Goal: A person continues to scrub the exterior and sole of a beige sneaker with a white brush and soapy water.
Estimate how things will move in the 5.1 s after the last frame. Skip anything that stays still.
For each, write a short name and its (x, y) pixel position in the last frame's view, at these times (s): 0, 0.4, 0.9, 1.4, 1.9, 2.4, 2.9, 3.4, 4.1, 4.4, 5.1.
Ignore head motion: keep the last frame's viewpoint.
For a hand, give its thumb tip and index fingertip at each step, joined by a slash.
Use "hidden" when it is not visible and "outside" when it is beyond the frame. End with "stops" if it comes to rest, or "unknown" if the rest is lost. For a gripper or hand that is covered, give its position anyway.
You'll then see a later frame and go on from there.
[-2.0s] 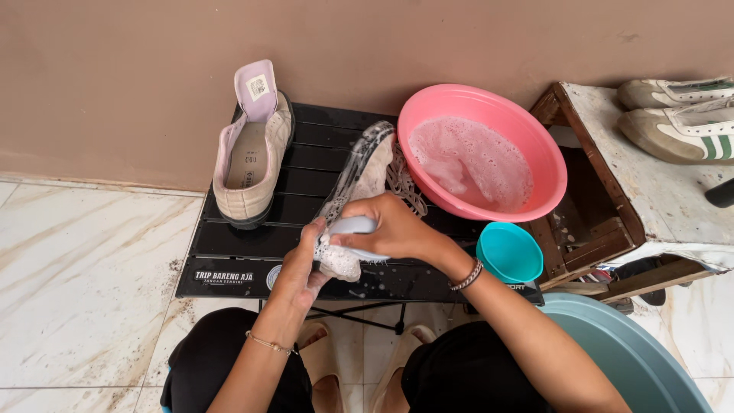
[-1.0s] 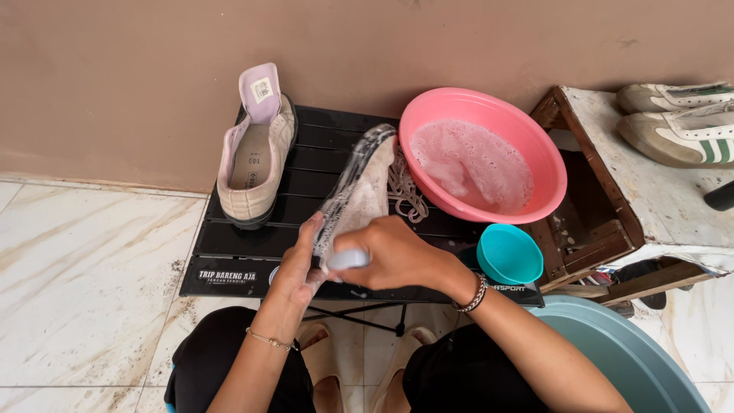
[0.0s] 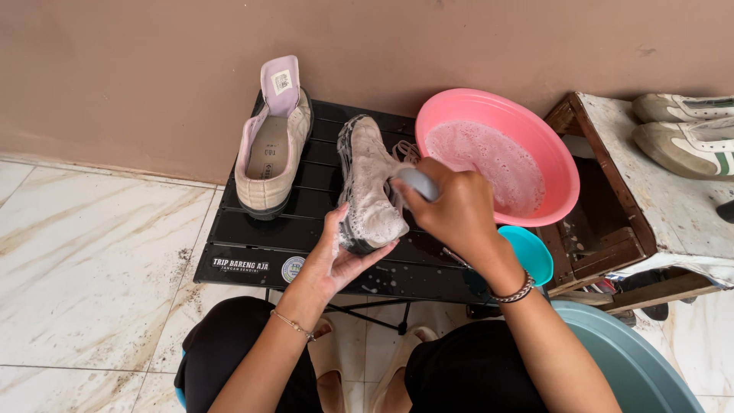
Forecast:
beige sneaker with lilac lining: (367, 186) (352, 194) (364, 194) (353, 186) (359, 180) (357, 182) (357, 180) (356, 193) stops
white scrub brush with handle: (415, 185) (460, 162) (470, 165) (380, 227) (398, 198) (369, 254) (388, 228) (382, 228) (364, 249) (365, 257) (368, 254)
left hand: (347, 194)/(370, 215) (322, 214)/(338, 229) (390, 273)/(387, 231) (354, 231)/(352, 231) (352, 223)/(355, 213) (345, 221)/(349, 216) (342, 224)/(348, 210) (336, 232)/(345, 227) (337, 233)/(346, 229) (341, 236)/(347, 231) (331, 232)/(340, 228)
right hand: (401, 187)/(414, 180) (449, 170)/(463, 161) (457, 164)/(469, 161) (365, 230)/(375, 231) (388, 200)/(399, 201) (366, 268)/(364, 258) (380, 234)/(390, 229) (370, 225)/(379, 233) (355, 256)/(361, 250) (361, 271)/(362, 256) (355, 258)/(365, 259)

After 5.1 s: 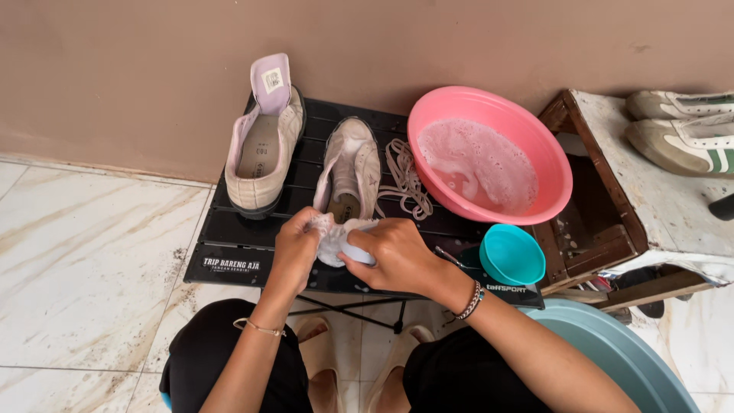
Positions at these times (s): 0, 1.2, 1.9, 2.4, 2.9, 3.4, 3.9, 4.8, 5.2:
beige sneaker with lilac lining: (349, 187) (344, 183) (354, 192) (355, 190) (350, 191) (353, 192) (357, 204) stops
white scrub brush with handle: (358, 249) (384, 197) (368, 225) (359, 249) (359, 260) (376, 228) (367, 258) (369, 229) (385, 213)
left hand: (324, 228)/(333, 224) (338, 233)/(331, 237) (339, 236)/(339, 250) (336, 239)/(337, 250) (337, 236)/(337, 249) (334, 239)/(337, 246) (331, 227)/(322, 252) (324, 234)/(314, 252) (327, 227)/(320, 237)
right hand: (345, 253)/(355, 254) (368, 209)/(373, 209) (361, 226)/(371, 227) (354, 264)/(352, 265) (356, 278)/(349, 268) (371, 246)/(365, 247) (358, 273)/(358, 264) (355, 238)/(361, 233) (377, 221)/(382, 214)

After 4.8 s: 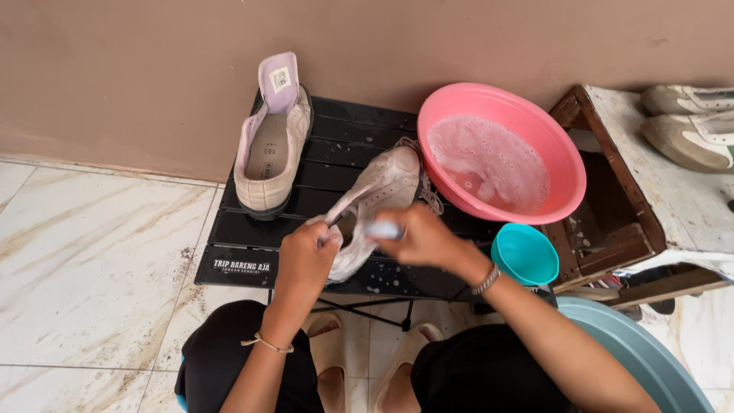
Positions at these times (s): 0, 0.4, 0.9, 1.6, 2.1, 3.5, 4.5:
white scrub brush with handle: (382, 231) (397, 214) (381, 236) (371, 256) (400, 204) (386, 214) (370, 216)
left hand: (335, 235)/(325, 254) (339, 229)/(332, 238) (337, 235)/(338, 231) (345, 230)/(350, 230) (361, 238)/(359, 224) (356, 241)/(354, 229) (359, 243)/(355, 232)
right hand: (367, 240)/(373, 235) (389, 221)/(393, 214) (365, 244)/(371, 243) (362, 265)/(365, 261) (390, 213)/(395, 208) (374, 221)/(377, 215) (356, 222)/(356, 220)

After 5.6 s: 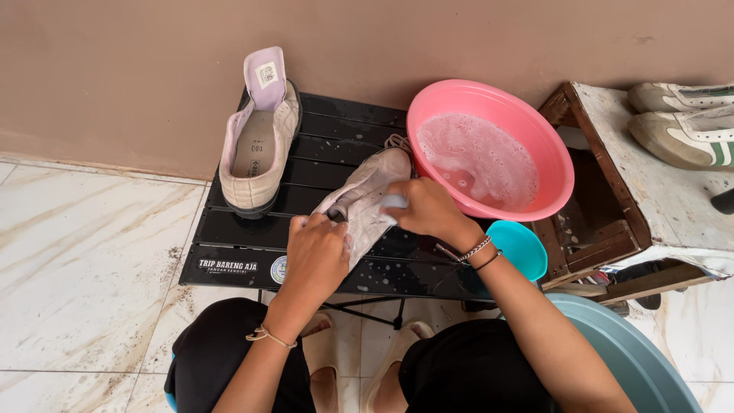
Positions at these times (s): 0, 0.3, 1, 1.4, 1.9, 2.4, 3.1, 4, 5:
white scrub brush with handle: (393, 203) (393, 222) (380, 231) (376, 229) (371, 239) (363, 248) (367, 221) (379, 201) (449, 150)
left hand: (348, 239)/(346, 227) (348, 239)/(345, 226) (347, 238)/(346, 227) (340, 246)/(345, 230) (339, 246)/(348, 232) (338, 247)/(347, 232) (346, 244)/(347, 232) (355, 252)/(348, 227) (375, 229)/(364, 234)
right hand: (387, 213)/(386, 204) (378, 226)/(372, 216) (371, 238)/(357, 225) (373, 241)/(356, 225) (372, 248)/(355, 242) (357, 264)/(344, 249) (355, 232)/(353, 229) (373, 211)/(375, 201) (436, 154)/(450, 147)

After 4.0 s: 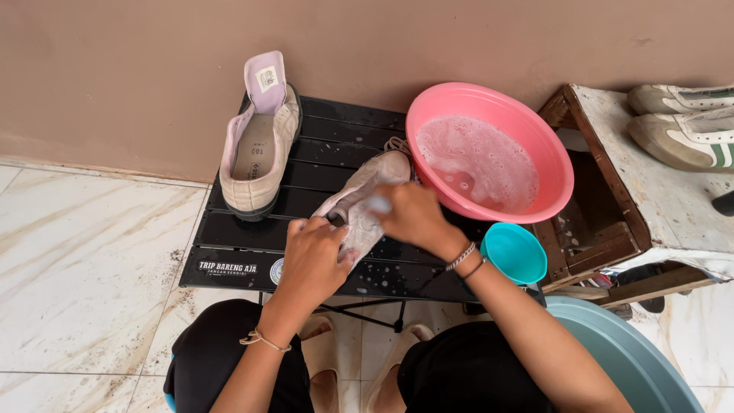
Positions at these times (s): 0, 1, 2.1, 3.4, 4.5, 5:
beige sneaker with lilac lining: (357, 212) (352, 214) (354, 213) (354, 219) (329, 229) (349, 209)
white scrub brush with handle: (377, 204) (447, 153) (411, 169) (402, 185) (421, 204) (460, 218)
left hand: (353, 255)/(346, 230) (373, 232)/(363, 237) (360, 183)/(369, 187) (358, 197)/(367, 195) (340, 253)/(347, 238) (341, 232)/(365, 236)
right hand: (371, 214)/(374, 204) (434, 157)/(447, 150) (398, 171)/(405, 167) (391, 195)/(397, 185) (412, 165)/(412, 185) (437, 193)/(435, 169)

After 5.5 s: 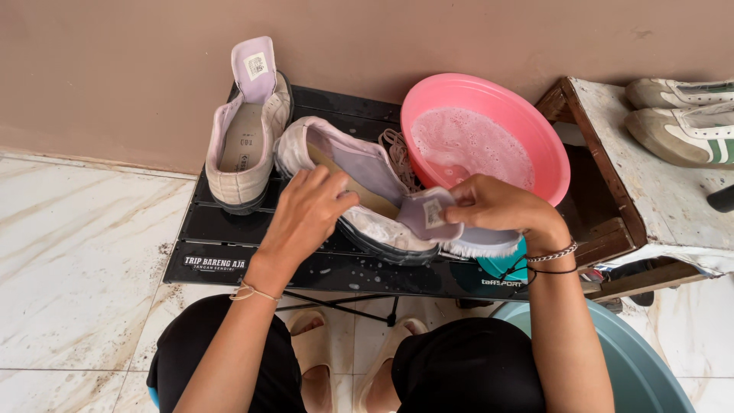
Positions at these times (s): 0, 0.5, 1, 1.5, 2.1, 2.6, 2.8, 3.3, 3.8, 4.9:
beige sneaker with lilac lining: (360, 193) (351, 200) (338, 194) (336, 173) (331, 177) stops
white scrub brush with handle: (482, 240) (409, 249) (412, 269) (442, 182) (435, 167) (351, 248) (369, 214) (350, 251) (344, 253) (371, 213)
left hand: (340, 190)/(344, 206) (306, 176)/(317, 150) (368, 223)/(367, 240) (354, 206)/(347, 199) (358, 261)/(354, 234) (335, 239)/(346, 236) (342, 232)/(354, 229) (333, 228)/(348, 220) (332, 222)/(343, 215) (330, 205)/(341, 196)
right hand: (448, 213)/(446, 217) (393, 210)/(399, 231) (381, 251)/(399, 268) (432, 166)/(439, 158) (426, 168)/(430, 157) (346, 255)/(342, 244) (359, 222)/(360, 212) (344, 260)/(331, 249) (338, 262)/(333, 250) (372, 227)/(374, 216)

